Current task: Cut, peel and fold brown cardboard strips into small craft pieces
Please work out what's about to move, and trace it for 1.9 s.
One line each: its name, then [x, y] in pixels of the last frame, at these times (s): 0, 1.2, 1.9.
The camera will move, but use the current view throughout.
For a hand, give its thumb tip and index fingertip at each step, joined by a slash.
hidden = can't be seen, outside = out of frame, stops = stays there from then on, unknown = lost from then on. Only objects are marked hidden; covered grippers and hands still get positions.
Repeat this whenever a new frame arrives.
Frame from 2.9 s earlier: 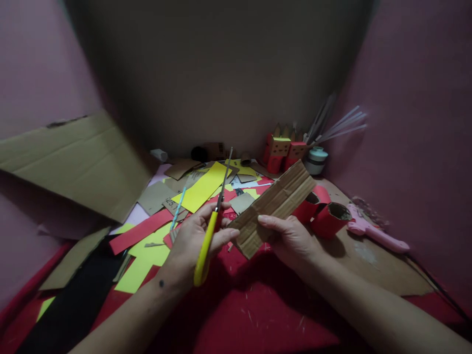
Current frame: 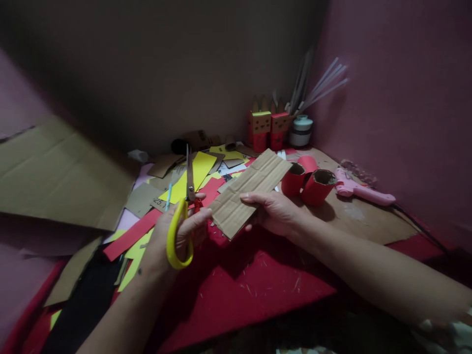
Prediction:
yellow-handled scissors: [187, 205] [179, 211] [186, 208]
left hand: [213, 209]/[205, 197] [209, 212]/[194, 192] [215, 211]/[205, 197]

